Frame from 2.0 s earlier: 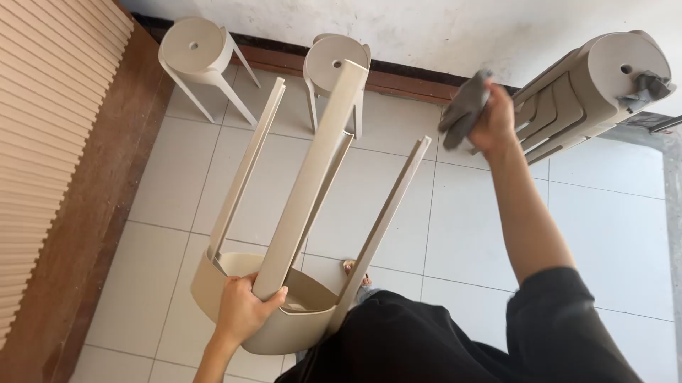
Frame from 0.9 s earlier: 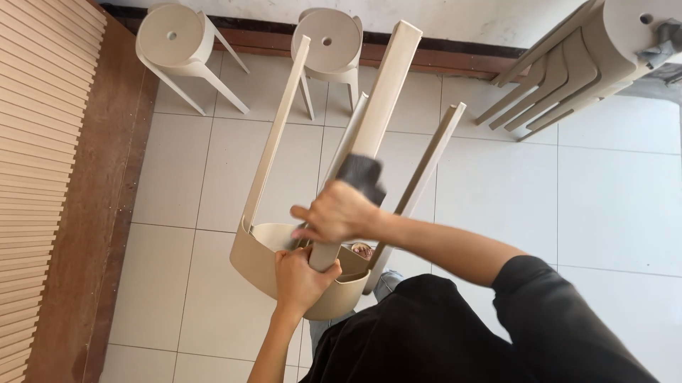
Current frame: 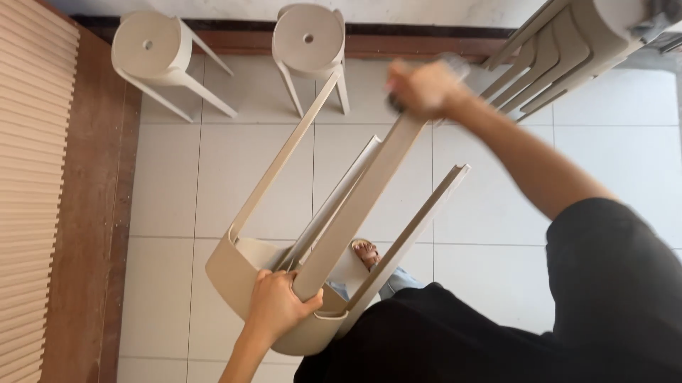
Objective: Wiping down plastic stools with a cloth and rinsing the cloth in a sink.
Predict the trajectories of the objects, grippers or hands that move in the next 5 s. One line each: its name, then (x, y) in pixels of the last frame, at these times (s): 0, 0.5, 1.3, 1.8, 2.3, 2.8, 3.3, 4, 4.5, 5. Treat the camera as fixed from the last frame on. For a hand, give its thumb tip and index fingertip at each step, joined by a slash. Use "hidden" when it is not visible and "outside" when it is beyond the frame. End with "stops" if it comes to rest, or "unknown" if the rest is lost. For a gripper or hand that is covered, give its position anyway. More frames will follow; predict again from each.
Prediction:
beige plastic stool: (314, 245) (314, 243) (347, 208) (375, 208) (316, 220) (316, 283) (311, 290) (313, 261) (335, 248) (358, 251)
dark gray cloth: (426, 83) (409, 146) (393, 209) (502, 156) (349, 224) (346, 247) (366, 243) (326, 217) (312, 163) (363, 203)
left hand: (322, 292)/(307, 287) (311, 288)/(301, 282) (295, 219)/(254, 191) (349, 222)/(342, 207) (323, 262)/(311, 243) (318, 306)/(304, 283) (332, 329)/(317, 308) (302, 300)/(291, 292) (339, 275)/(326, 258) (358, 275)/(351, 262)
right hand: (392, 87)/(399, 81) (441, 123)/(411, 127) (414, 208)/(405, 200) (554, 140)/(536, 139) (333, 237)/(328, 223) (322, 282)/(304, 276) (324, 281)/(324, 257) (335, 222)/(311, 225) (339, 166)/(313, 173) (370, 199)/(353, 199)

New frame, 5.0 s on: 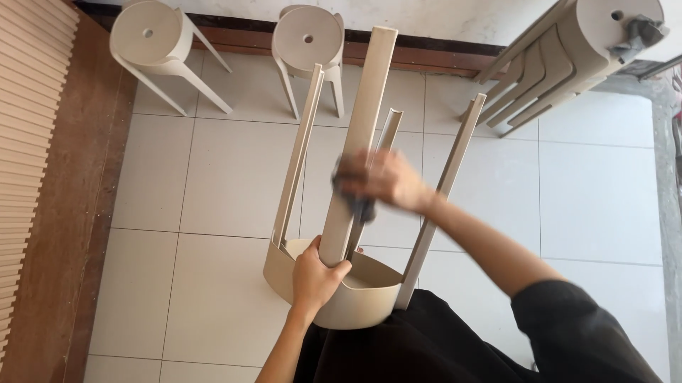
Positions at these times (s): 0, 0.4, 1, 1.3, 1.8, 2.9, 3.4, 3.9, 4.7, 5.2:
beige plastic stool: (346, 234) (350, 231) (352, 222) (348, 216) (335, 203) (371, 198) hidden hidden hidden hidden
dark gray cloth: (354, 188) (341, 239) (353, 232) (377, 264) hidden (402, 203) outside outside outside outside
left hand: (345, 261)/(338, 248) (353, 254)/(340, 244) (356, 247)/(339, 231) (356, 219)/(341, 214) (301, 168)/(289, 164) (306, 288)/(306, 285) outside outside outside outside
right hand: (361, 185)/(344, 183) (348, 244)/(341, 234) (359, 232)/(351, 222) (374, 244)/(363, 243) (370, 204)/(362, 221) (407, 182)/(396, 191) outside/(118, 382) outside outside outside

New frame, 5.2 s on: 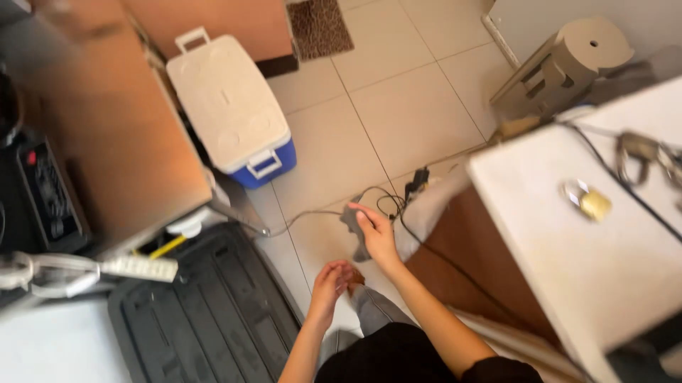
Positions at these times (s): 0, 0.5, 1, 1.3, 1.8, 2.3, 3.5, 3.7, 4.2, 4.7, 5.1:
dark gray cloth: (357, 229) (358, 60) (444, 40) outside outside outside outside outside outside outside outside
left hand: (339, 265)/(347, 262) (279, 105)/(284, 106) outside outside outside outside outside outside outside outside outside
right hand: (358, 212)/(349, 204) (385, 46)/(377, 44) (469, 24)/(465, 26) outside outside outside outside outside outside outside outside

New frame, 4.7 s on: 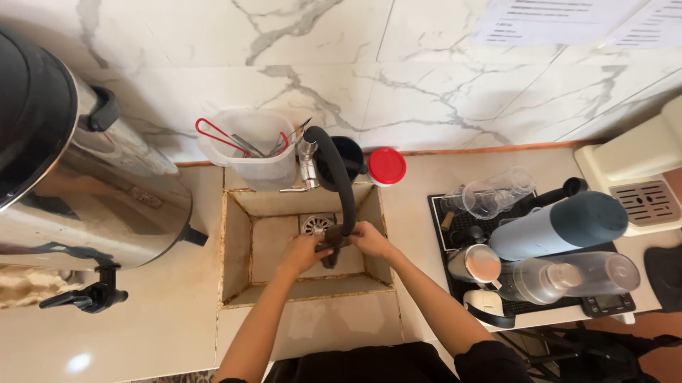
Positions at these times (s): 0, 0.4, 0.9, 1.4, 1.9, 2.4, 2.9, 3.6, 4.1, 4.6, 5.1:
left hand: (329, 249)/(322, 240) (328, 238)/(332, 230) (297, 233)/(303, 231) (312, 235)/(326, 243) (330, 240)/(337, 236) (320, 254)/(329, 242) (316, 258)/(319, 259) (320, 259)/(324, 261) (318, 230)/(342, 241) (333, 240)/(336, 239) (325, 226)/(333, 241)
right hand: (345, 240)/(338, 235) (341, 249)/(338, 235) (339, 248)/(335, 242) (329, 255)/(325, 245) (350, 238)/(344, 241) (342, 233)/(326, 243) (331, 237)/(325, 237) (324, 224)/(326, 238) (353, 223)/(336, 223) (358, 249)/(351, 250) (340, 257)/(337, 262)

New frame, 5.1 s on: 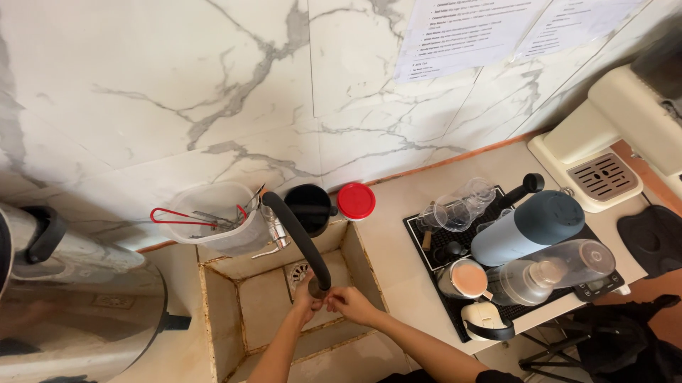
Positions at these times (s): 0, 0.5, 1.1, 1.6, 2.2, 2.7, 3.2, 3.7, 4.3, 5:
dark gray cloth: (318, 289) (319, 290) (324, 301) (326, 289) (326, 295) (347, 305) (348, 289) (351, 275) outside outside
chrome faucet lever: (265, 252) (265, 252) (265, 252) (275, 251) (280, 240) (281, 241) (281, 241) (281, 241) hidden hidden
left hand: (309, 269)/(319, 282) (305, 270)/(310, 259) (269, 253)/(266, 256) (279, 240)/(269, 259) (288, 237)/(279, 248) (312, 328)/(300, 314) (307, 336)/(301, 334) (304, 329)/(302, 324) outside unknown
right hand: (329, 298)/(328, 304) (324, 272)/(310, 281) (316, 292)/(310, 289) (314, 281)/(310, 286) (308, 288)/(315, 296) (343, 286)/(342, 302) (346, 289)/(339, 284) (348, 258)/(354, 274) outside unknown

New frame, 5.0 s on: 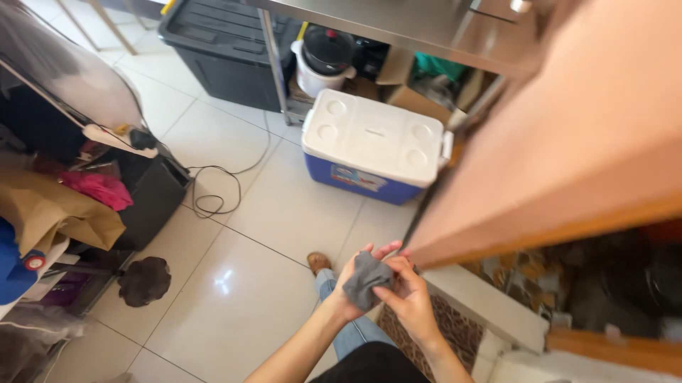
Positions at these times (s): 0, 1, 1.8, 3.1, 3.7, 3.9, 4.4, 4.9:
dark gray cloth: (368, 280) outside outside outside outside outside outside outside
left hand: (365, 239)/(395, 240) outside outside outside outside outside outside outside
right hand: (374, 284)/(379, 262) outside outside outside outside outside outside outside

